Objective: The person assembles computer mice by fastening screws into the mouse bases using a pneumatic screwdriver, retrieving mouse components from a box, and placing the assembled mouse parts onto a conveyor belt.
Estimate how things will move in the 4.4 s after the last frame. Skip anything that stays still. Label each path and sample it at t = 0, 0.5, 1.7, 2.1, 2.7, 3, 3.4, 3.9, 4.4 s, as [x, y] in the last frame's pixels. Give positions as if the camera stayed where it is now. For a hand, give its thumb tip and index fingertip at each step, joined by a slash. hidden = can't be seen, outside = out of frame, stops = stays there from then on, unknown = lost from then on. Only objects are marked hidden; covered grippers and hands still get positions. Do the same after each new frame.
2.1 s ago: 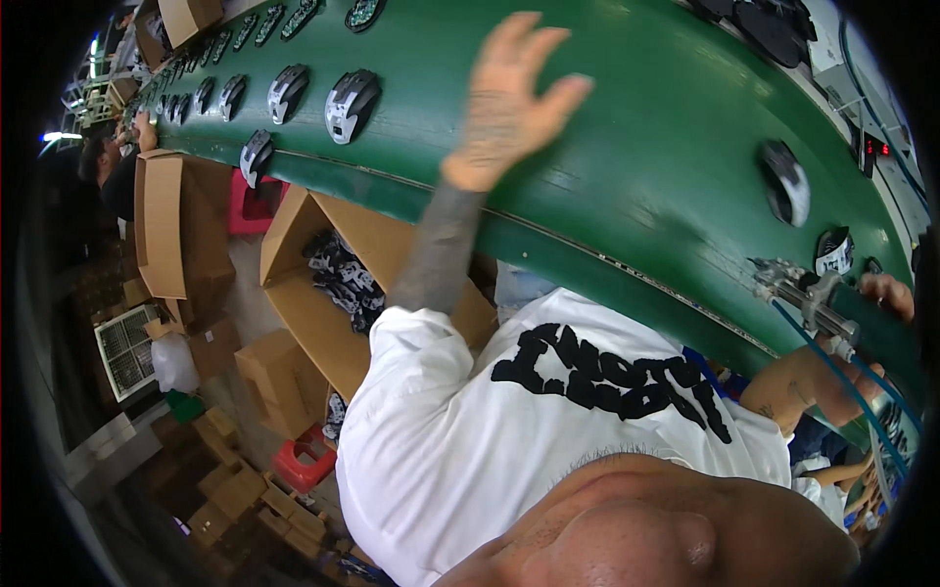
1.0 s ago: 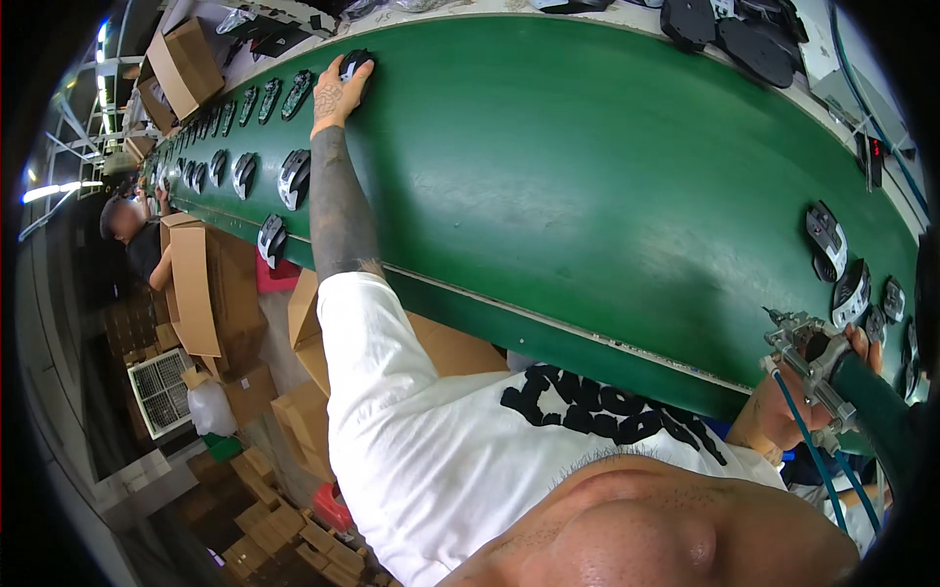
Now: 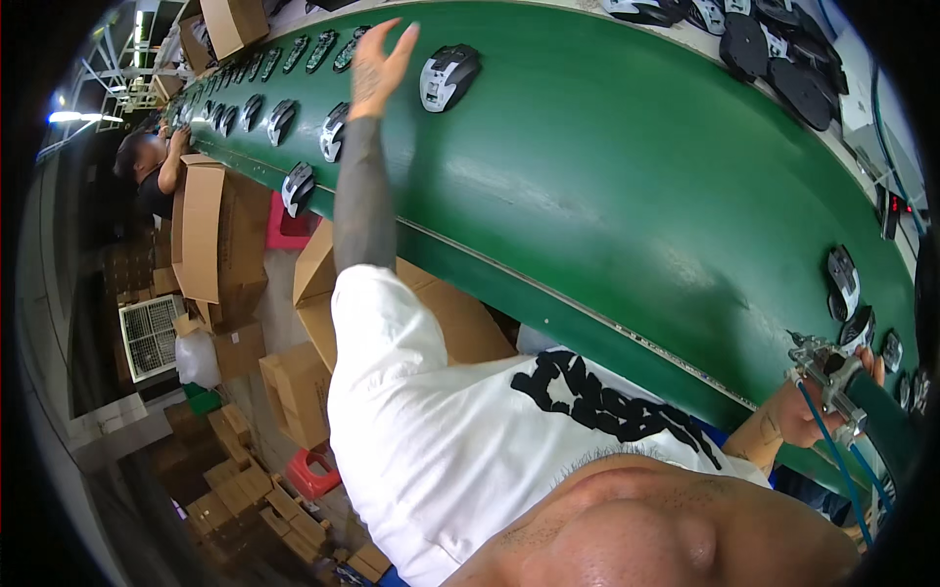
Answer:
green pneumatic screwdriver: [869, 408] [879, 382] [881, 393] [889, 390] [880, 374] [880, 378] [877, 366] [875, 367] [888, 396]
black and silver mouse: [448, 78] [448, 78] [448, 78] [448, 78] [448, 78] [448, 78] [448, 78] [448, 78] [477, 97]
black and silver mouse: [335, 132] [334, 50] [386, 76] [408, 80] stops
black and silver mouse: [298, 188] [298, 188] [298, 188] [298, 188] [279, 126] [309, 54] [321, 52] [339, 90] [339, 90]
left hand: [409, 43]/[387, 27] [345, 64]/[319, 42] [388, 56]/[367, 47] [383, 46]/[370, 28] [299, 128]/[267, 122] [320, 59]/[294, 50] [331, 61]/[314, 47] [333, 48]/[324, 44] [484, 60]/[462, 35]
right hand: [845, 420]/[878, 373] [867, 401]/[900, 367] [851, 412]/[885, 356] [860, 409]/[886, 346] [862, 404]/[892, 340] [857, 397]/[890, 343] [864, 395]/[893, 340] [851, 392]/[887, 342] [888, 419]/[917, 334]

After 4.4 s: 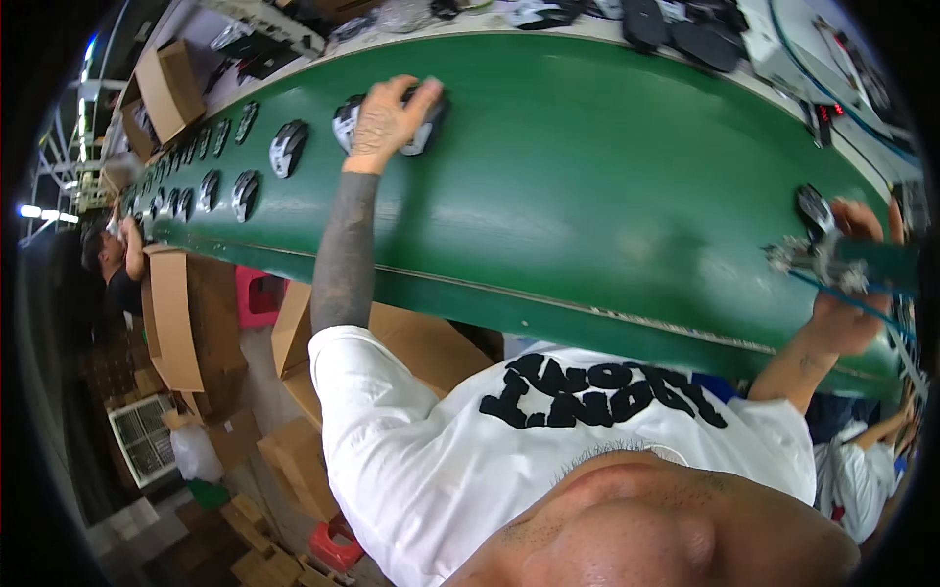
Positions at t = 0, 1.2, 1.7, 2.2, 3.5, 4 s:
green pneumatic screwdriver: [874, 267] [832, 240] [823, 233] [828, 245] [793, 271] [808, 299]
black and silver mouse: [423, 120] [690, 213] [700, 224] [708, 233] [685, 198] [690, 202]
left hand: [423, 90]/[398, 71] [655, 160]/[680, 150] [654, 161]/[681, 152] [662, 175]/[684, 168] [632, 145]/[646, 122] [640, 150]/[647, 130]

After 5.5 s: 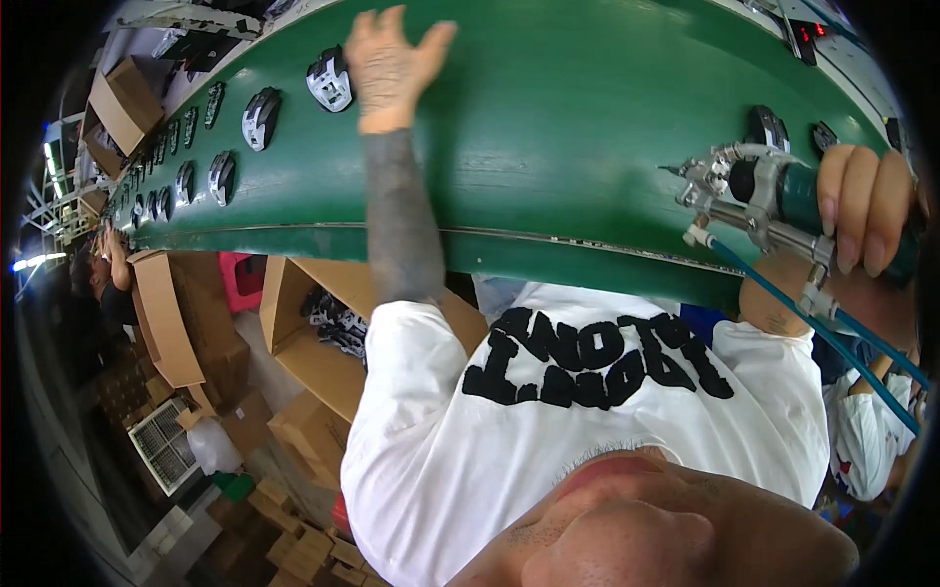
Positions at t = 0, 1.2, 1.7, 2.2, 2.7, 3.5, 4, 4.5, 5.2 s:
green pneumatic screwdriver: [801, 198] [790, 123] [795, 138] [829, 160] [807, 144] [774, 188] [762, 168] [777, 202] [770, 178]
black and silver mouse: [331, 79] [610, 125] [615, 132] [616, 137] [624, 144] [578, 95] [564, 92] [601, 108] [510, 70]
left hand: [439, 35]/[388, 14] [584, 86]/[615, 67] [591, 88]/[625, 75] [593, 90]/[626, 82] [605, 96]/[641, 89] [541, 55]/[576, 41] [528, 52]/[551, 33] [567, 64]/[594, 47] [552, 87]/[501, 35]
right hand: [909, 258]/[896, 261] [873, 249]/[835, 158] [905, 277]/[885, 176] unknown

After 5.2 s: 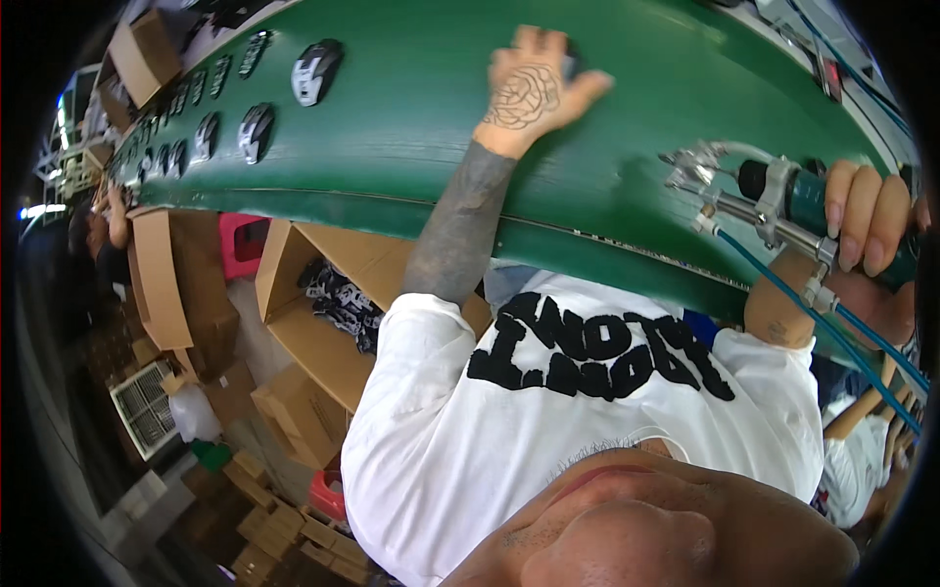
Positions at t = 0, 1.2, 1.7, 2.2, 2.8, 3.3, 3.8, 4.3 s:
green pneumatic screwdriver: [805, 200] [844, 173] [835, 166] [850, 199] [835, 183] [794, 207] [799, 198] [812, 222]
black and silver mouse: [316, 70] [683, 128] [682, 131] [681, 136] [688, 150] [657, 102] [657, 103] [661, 110]
left hand: [596, 86]/[555, 28] [633, 72]/[659, 62] [637, 78]/[666, 71] [644, 82]/[667, 78] [657, 95]/[688, 98] [597, 49]/[625, 36] [588, 50]/[620, 36] [614, 55]/[636, 47]

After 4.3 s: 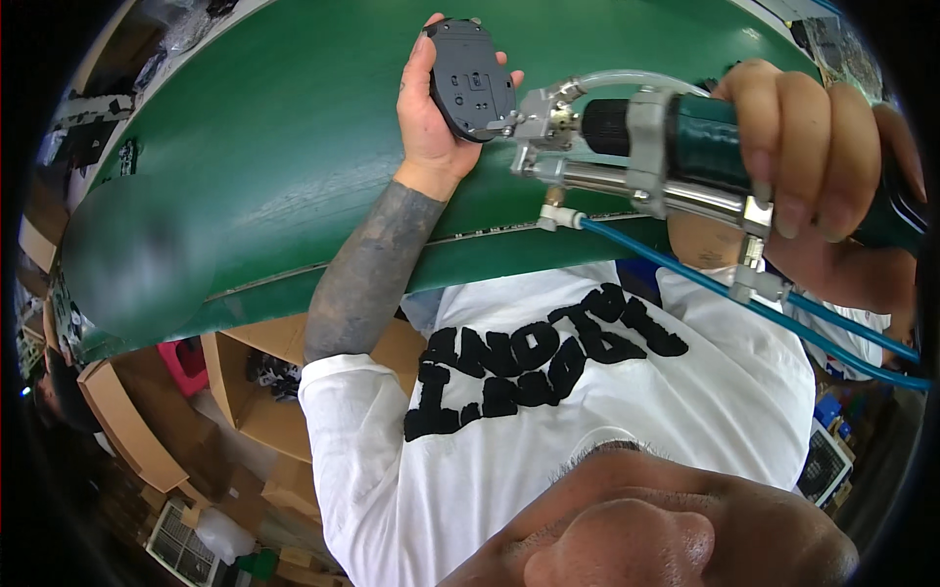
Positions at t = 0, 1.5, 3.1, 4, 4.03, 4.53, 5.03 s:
green pneumatic screwdriver: [698, 138] [697, 101] [712, 61] [864, 82] stops
black and silver mouse: [470, 81] [685, 48] hidden hidden hidden hidden hidden
black and silver mouse: [156, 248] [156, 248] [141, 162] [209, 164] [210, 159] [204, 145] [201, 155]
left hand: [418, 40]/[445, 19] [264, 111]/[218, 93] [179, 141]/[159, 132] [188, 97]/[188, 118] [189, 100]/[187, 119] [214, 142]/[188, 149] [219, 135]/[186, 146]
right hand: [857, 330]/[878, 207] [880, 157]/[841, 60] [798, 70]/outside [847, 122]/[828, 110] [806, 72]/[791, 60] outside outside

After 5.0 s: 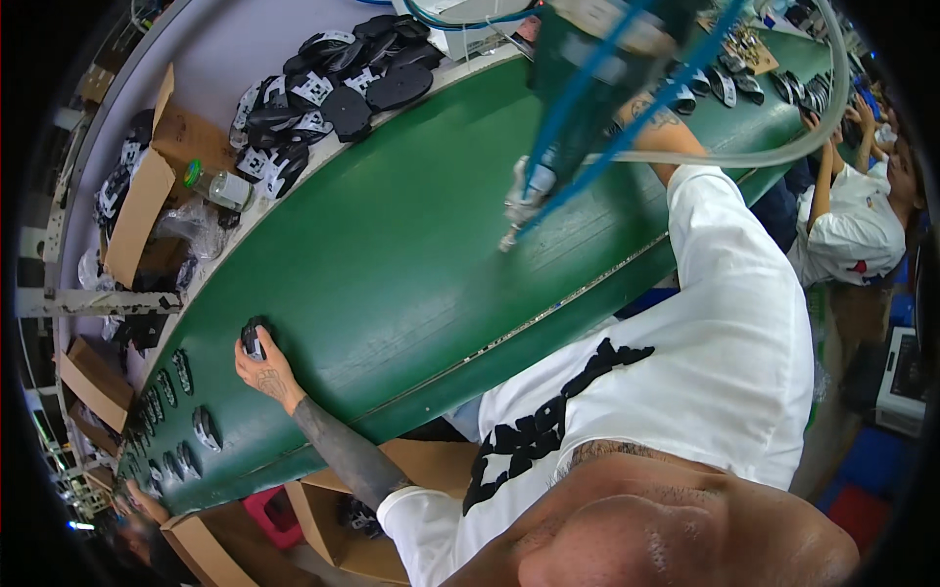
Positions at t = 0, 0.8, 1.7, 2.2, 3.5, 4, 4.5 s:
green pneumatic screwdriver: [587, 81] [587, 81] [587, 81] [587, 81] [587, 81] [587, 81] [732, 66]
black and silver mouse: [256, 338] [272, 332] [277, 328] [270, 327] [423, 284] [418, 257] [409, 258]
left hand: [263, 315]/[238, 325] [276, 318]/[242, 324] [285, 314]/[249, 320] [256, 305]/[266, 261] [439, 279]/[429, 261] [422, 262]/[382, 204] [358, 225]/[406, 186]
right hand: [569, 61]/[584, 35] [545, 52]/[577, 27] [536, 36]/[554, 16] [655, 307]/[640, 303] [453, 281]/[440, 255] [452, 230]/[434, 231] [801, 116]/[767, 73]

